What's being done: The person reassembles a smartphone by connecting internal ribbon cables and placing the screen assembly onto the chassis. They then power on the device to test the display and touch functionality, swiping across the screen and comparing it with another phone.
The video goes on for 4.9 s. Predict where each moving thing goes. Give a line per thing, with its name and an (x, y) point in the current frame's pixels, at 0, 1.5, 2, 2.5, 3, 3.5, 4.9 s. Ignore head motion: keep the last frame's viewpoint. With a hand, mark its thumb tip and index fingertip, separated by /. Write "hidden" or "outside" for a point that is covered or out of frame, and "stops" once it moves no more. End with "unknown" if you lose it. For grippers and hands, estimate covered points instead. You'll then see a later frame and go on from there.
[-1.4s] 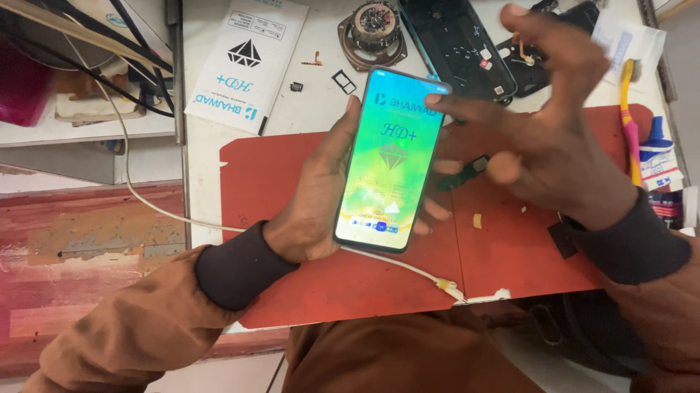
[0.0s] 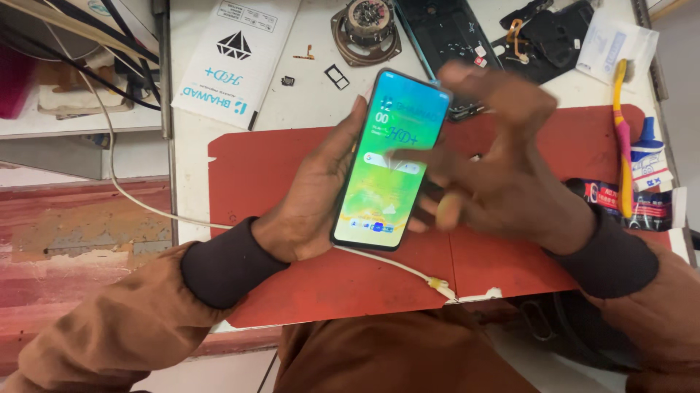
smartphone with green wallpaper: (390, 159) (372, 144) (394, 157) (405, 170) (404, 173) (400, 170) (391, 152)
left hand: (352, 97)/(434, 130) (320, 82)/(416, 94) (347, 97)/(434, 111) (362, 105)/(447, 140) (368, 104)/(456, 158) (363, 103)/(450, 141) (343, 89)/(432, 111)
right hand: (416, 170)/(400, 140) (427, 259)/(399, 205) (424, 226)/(416, 175) (426, 185)/(430, 152) (455, 177)/(420, 116) (454, 192)/(445, 148) (431, 202)/(413, 155)

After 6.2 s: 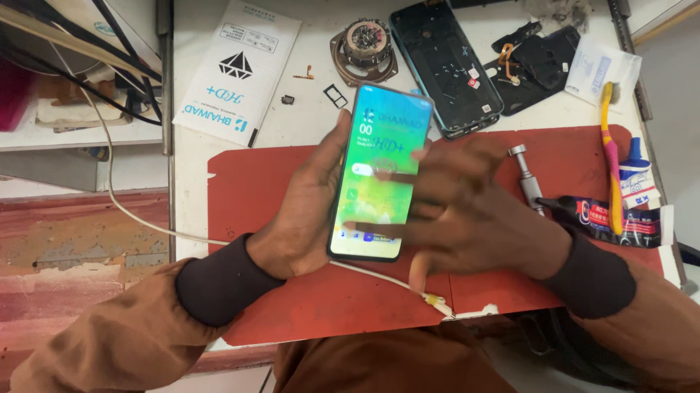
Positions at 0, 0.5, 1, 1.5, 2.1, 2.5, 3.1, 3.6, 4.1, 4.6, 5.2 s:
smartphone with green wallpaper: (380, 172) (362, 162) (370, 163) (385, 171) (389, 185) (393, 188) (394, 185) (381, 173) (370, 159) (382, 172) (398, 189)
left hand: (342, 106)/(422, 131) (311, 106)/(402, 126) (322, 106)/(410, 124) (342, 111)/(426, 127) (353, 122)/(430, 154) (352, 127)/(434, 155) (359, 128)/(433, 162) (340, 115)/(421, 137) (319, 107)/(408, 124) (341, 112)/(425, 130) (364, 124)/(442, 157)
right hand: (405, 267)/(376, 215) (417, 279)/(374, 223) (429, 254)/(402, 199) (415, 191)/(402, 156) (423, 207)/(404, 159) (434, 186)/(419, 158) (412, 229)/(397, 181) (398, 248)/(376, 211) (424, 287)/(390, 227) (451, 222)/(419, 160) (436, 197)/(425, 150)

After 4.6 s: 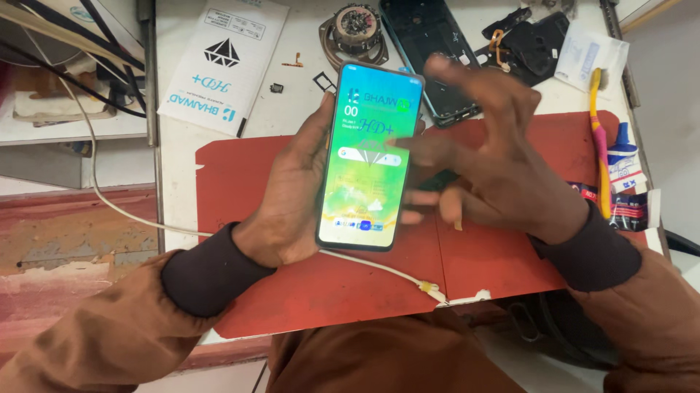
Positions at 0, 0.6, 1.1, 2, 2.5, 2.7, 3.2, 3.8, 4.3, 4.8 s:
smartphone with green wallpaper: (370, 157) (387, 175) (388, 181) (369, 164) (364, 158) (357, 154) (349, 150) (370, 167) stops
left hand: (324, 95)/(413, 113) (349, 106)/(431, 141) (360, 114)/(435, 157) (323, 103)/(409, 127) (313, 102)/(393, 113) (307, 100)/(392, 111) (296, 96)/(395, 107) (327, 104)/(409, 123) (339, 109)/(415, 133) (333, 105)/(408, 125)
right hand: (441, 206)/(407, 143) (426, 181)/(413, 133) (414, 179)/(390, 151) (391, 243)/(362, 201) (392, 267)/(348, 211) (391, 276)/(350, 218) (409, 260)/(376, 201) (396, 213)/(375, 172) (404, 176)/(388, 128) (390, 243)/(362, 204)

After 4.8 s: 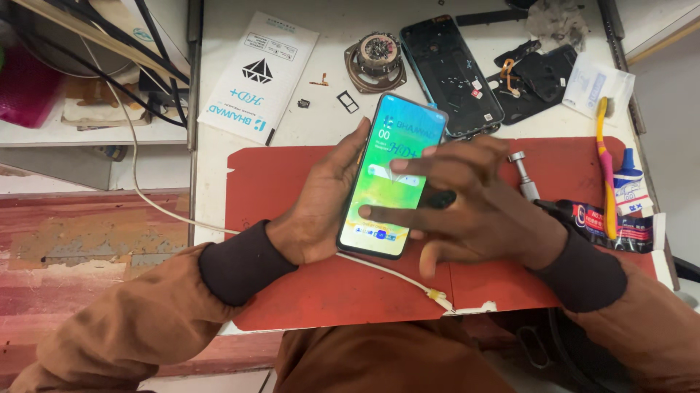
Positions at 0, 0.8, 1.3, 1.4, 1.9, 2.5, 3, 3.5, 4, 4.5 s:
smartphone with green wallpaper: (392, 176) (379, 167) (368, 157) (367, 159) (310, 129) (259, 101) (247, 98) (241, 127) (259, 213) (249, 219)
teal phone back cover: (452, 76) (452, 76) (452, 76) (452, 76) (485, 97) (393, 167) (382, 164) (378, 170) (363, 167) (339, 189)
left hand: (360, 120)/(423, 141) (344, 114)/(420, 137) (328, 105)/(406, 125) (325, 104)/(405, 123) (261, 82)/(336, 93) (185, 70)/(279, 56) (166, 68)/(266, 56) (158, 92)/(264, 79) (192, 191)/(272, 164) (181, 207)/(258, 170)
right hand: (404, 245)/(380, 207) (417, 297)/(376, 227) (437, 134)/(485, 49) (443, 122)/(490, 39) (477, 141)/(520, 65) (403, 210)/(409, 109) (420, 171)/(407, 113) (398, 219)/(403, 122) (415, 160)/(399, 114) (411, 184)/(401, 166)

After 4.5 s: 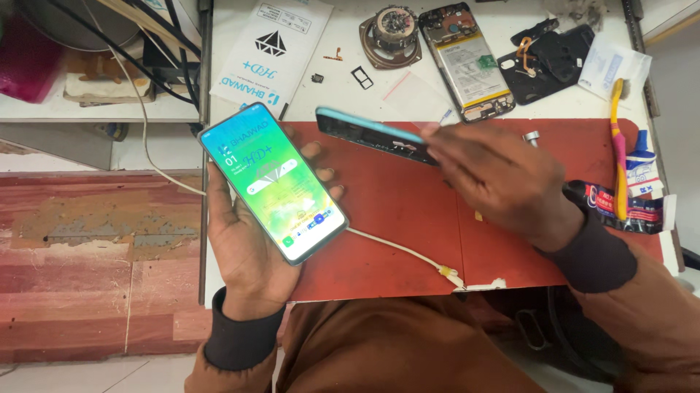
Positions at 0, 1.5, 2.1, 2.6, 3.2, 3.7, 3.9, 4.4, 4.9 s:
smartphone with green wallpaper: (272, 182) (255, 190) (249, 185) (247, 185) (254, 185) (256, 188) (257, 189) (265, 180) (269, 184)
teal phone back cover: (383, 135) (376, 177) (369, 174) (388, 135) (412, 146) (405, 155) (399, 148) (380, 172) (368, 174)
left hand: (208, 165)/(283, 134) (191, 182)/(244, 135) (185, 178)/(245, 130) (185, 175)/(246, 129) (191, 176)/(259, 133) (195, 179)/(254, 134) (195, 181)/(251, 134) (196, 165)/(259, 123) (200, 161)/(258, 116)
right hand: (435, 150)/(428, 130) (415, 243)/(397, 144) (398, 227)/(393, 147) (436, 185)/(431, 153) (445, 232)/(428, 132) (441, 244)/(423, 144) (435, 226)/(427, 158) (415, 201)/(400, 155) (520, 23)/outside

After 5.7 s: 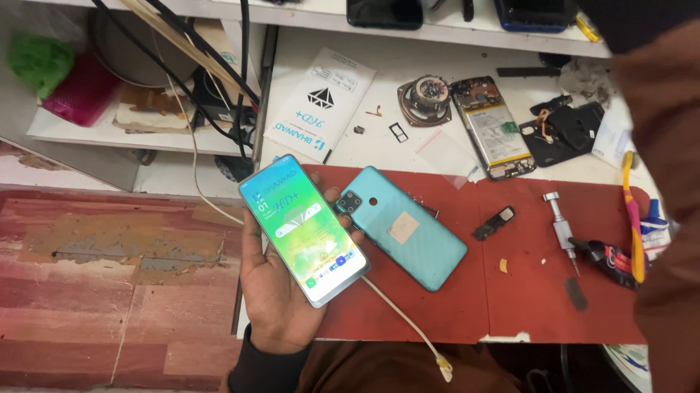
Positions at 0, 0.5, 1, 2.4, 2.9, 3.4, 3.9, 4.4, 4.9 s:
smartphone with green wallpaper: (303, 229) (300, 227) (298, 228) (295, 228) (297, 229) (297, 228) (292, 162) (321, 93) (327, 93)
black smartphone with purple photo wallpaper: hidden (618, 145) (550, 154) (520, 155) (559, 126) (593, 100) (623, 78) (599, 80) (553, 94)
left hand: (245, 209)/(305, 177) (244, 210)/(302, 176) (246, 210)/(306, 180) (244, 211)/(302, 180) (243, 213)/(303, 182) (242, 212)/(303, 181) (290, 132)/(313, 155) (347, 109)/(319, 64) (351, 105)/(319, 69)
right hand: (452, 34)/(452, 30) (657, 149)/(586, 135) (595, 164)/(541, 141) (569, 205)/(522, 124) unknown

